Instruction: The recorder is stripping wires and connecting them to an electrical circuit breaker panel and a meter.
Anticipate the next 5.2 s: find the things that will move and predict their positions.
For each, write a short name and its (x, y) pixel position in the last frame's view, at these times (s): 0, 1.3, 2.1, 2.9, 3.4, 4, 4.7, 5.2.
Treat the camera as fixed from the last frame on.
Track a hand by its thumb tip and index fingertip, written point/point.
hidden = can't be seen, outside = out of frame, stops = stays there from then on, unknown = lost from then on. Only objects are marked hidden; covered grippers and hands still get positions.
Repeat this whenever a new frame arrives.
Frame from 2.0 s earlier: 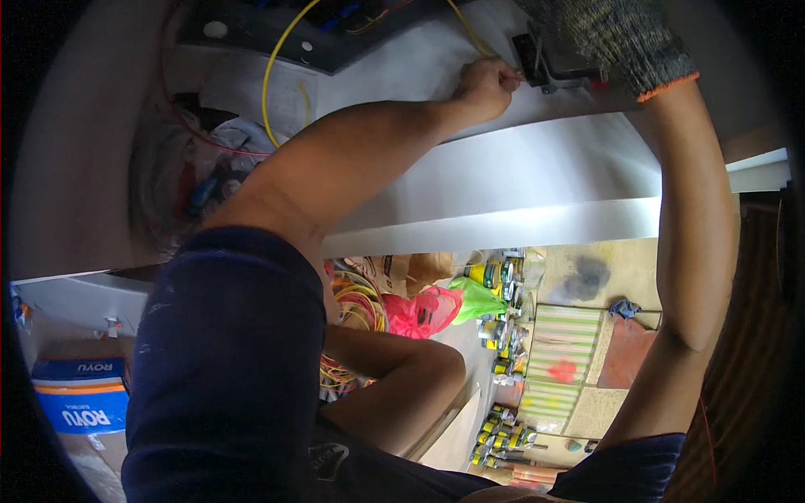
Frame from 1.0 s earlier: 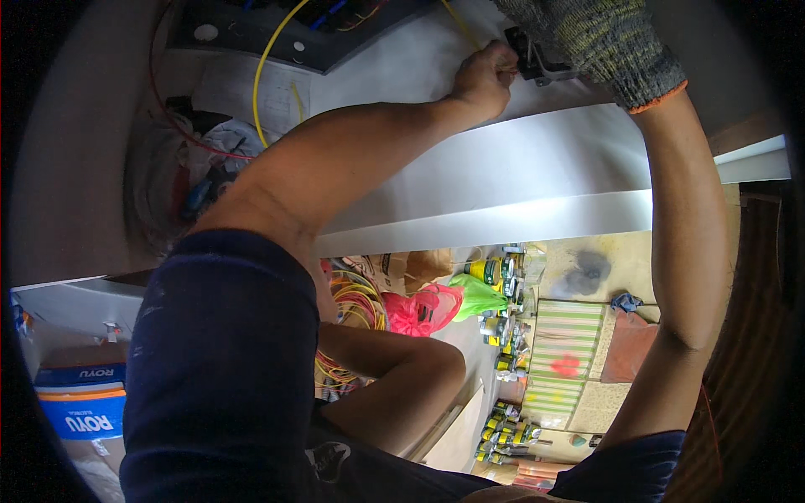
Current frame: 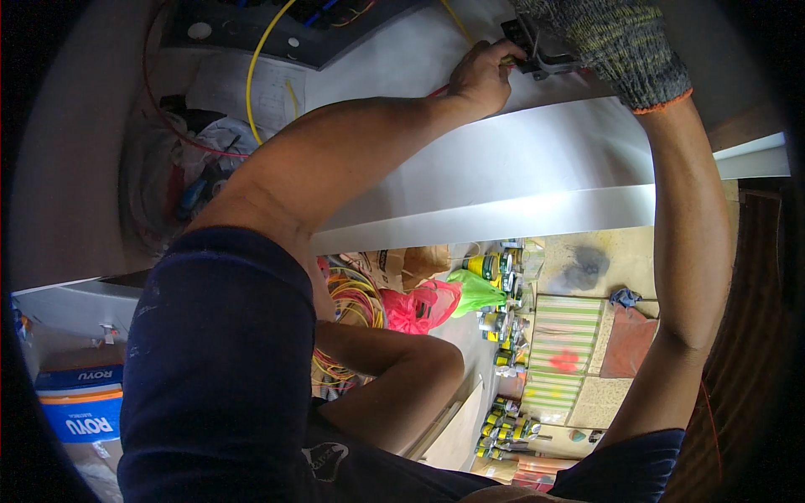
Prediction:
left hand: (503, 65)/(517, 55) (505, 63)/(514, 52) (504, 65)/(516, 54) (506, 68)/(497, 65) (509, 68)/(487, 74) (515, 73)/(492, 79) (512, 73)/(488, 77) (508, 74)/(485, 76)

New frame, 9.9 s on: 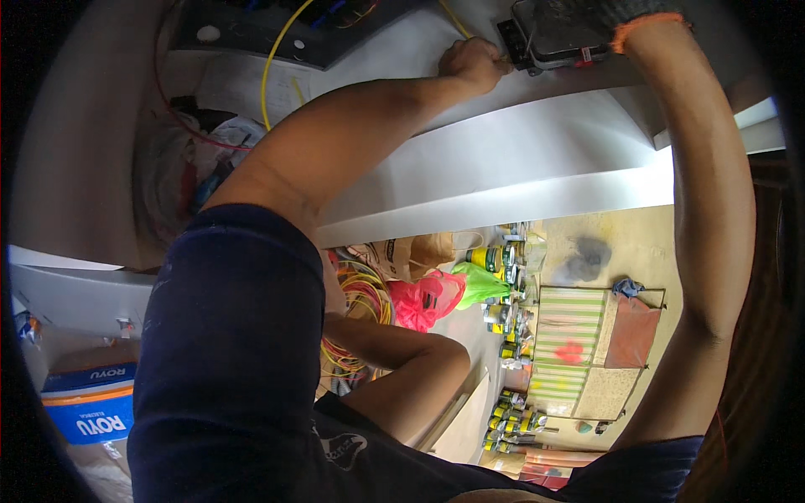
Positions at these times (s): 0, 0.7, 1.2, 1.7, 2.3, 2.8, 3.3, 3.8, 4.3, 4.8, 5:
yellow wire: (286, 28) outside stops
left hand: (514, 66)/(492, 68) (515, 33)/(529, 14) (529, 37)/(522, 29) (515, 19)/outside (519, 26)/outside (509, 27)/outside (544, 8)/outside (528, 9)/outside (516, 28)/(502, 10) (530, 22)/(518, 9) (511, 24)/(507, 14)

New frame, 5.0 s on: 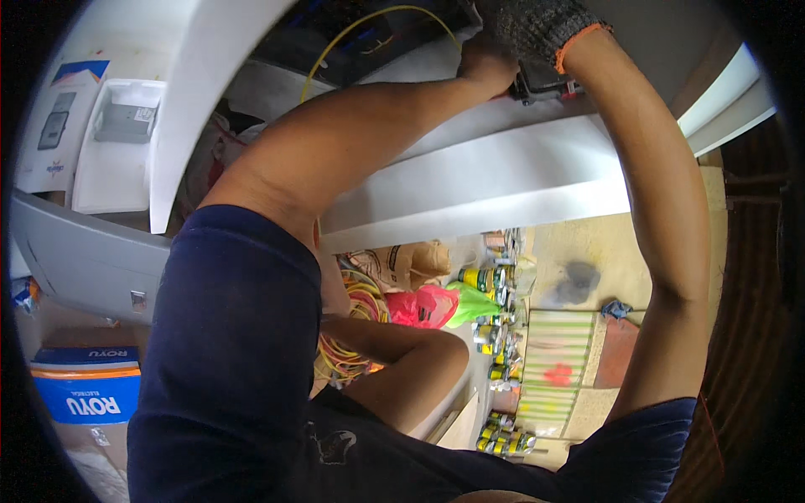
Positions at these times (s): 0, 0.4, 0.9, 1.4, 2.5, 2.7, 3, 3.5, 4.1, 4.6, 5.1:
left hand: (510, 60)/(507, 51) (517, 60)/(509, 42) (525, 51)/(508, 33) (515, 48)/(495, 34) (509, 44)/(502, 30) (522, 49)/(507, 35) (504, 42)/(482, 20) (498, 29)/(495, 16) (508, 34)/(507, 25) (507, 36)/(501, 31) (493, 40)/(493, 26)
right hand: (492, 23)/(504, 18) (504, 28)/(517, 5) (488, 17)/outside (471, 8)/(483, 0) (475, 27)/(483, 13) (472, 17)/(474, 3) (463, 8)/outside outside (492, 2)/outside (493, 4)/outside (477, 16)/(481, 3)

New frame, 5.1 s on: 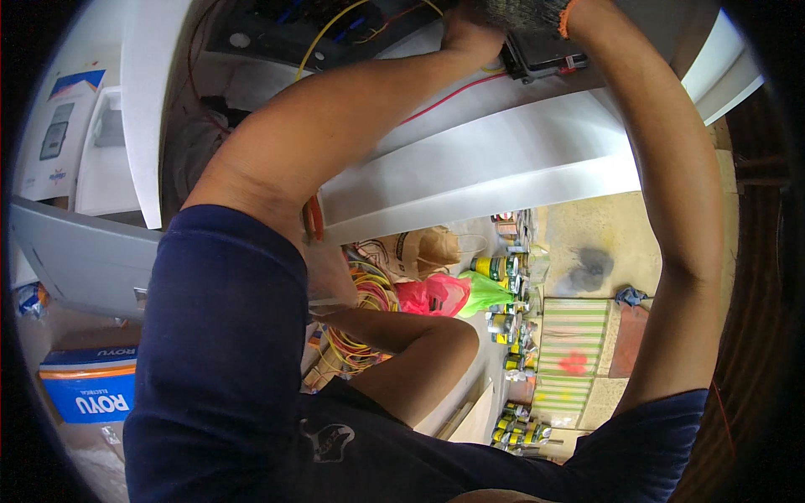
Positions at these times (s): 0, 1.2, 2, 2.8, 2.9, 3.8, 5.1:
yellow wire: (345, 11) (345, 11) (345, 11) (345, 11) (345, 11) outside outside
red and black screwdriver: hidden hidden hidden (312, 205) (312, 205) (279, 276) (279, 276)
left hand: (498, 27)/(499, 13) (515, 27)/(503, 6) (511, 30)/(505, 21) (369, 103)/(357, 78) (378, 120)/(368, 95) (425, 16)/outside (491, 1)/outside
right hand: outside outside outside (322, 220)/(334, 209) (320, 220)/(334, 208) (374, 125)/(405, 127) (403, 94)/(400, 102)

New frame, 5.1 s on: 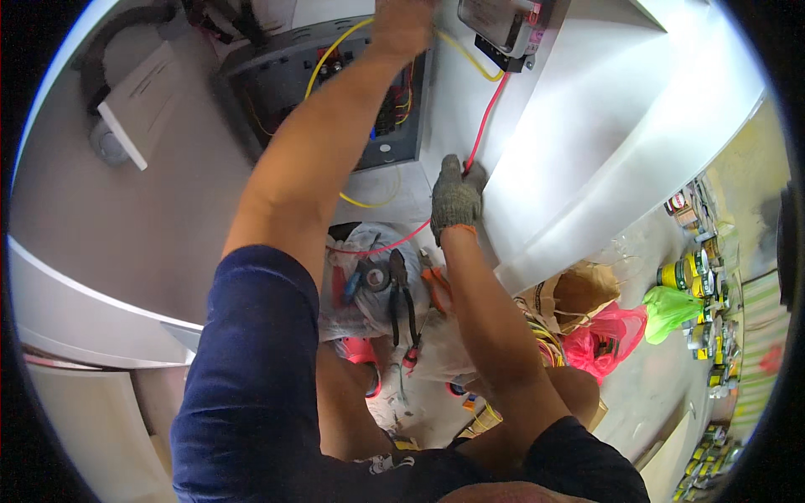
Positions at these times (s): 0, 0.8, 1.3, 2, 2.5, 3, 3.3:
yellow wire: (340, 39) (358, 54) (357, 36) (371, 33) (368, 24) (368, 11) (364, 15)
left hand: (441, 11)/(433, 0) (501, 67)/(497, 72) (494, 60)/(493, 60) (477, 40)/(482, 45) (463, 47)/(462, 53) (478, 54)/(480, 59) (480, 46)/(485, 56)
right hand: (453, 158)/(464, 163) (466, 141)/(486, 150) (460, 140)/(489, 147) (449, 88)/(453, 74) (437, 70)/(447, 56) (456, 65)/(458, 63) (462, 73)/(458, 68)

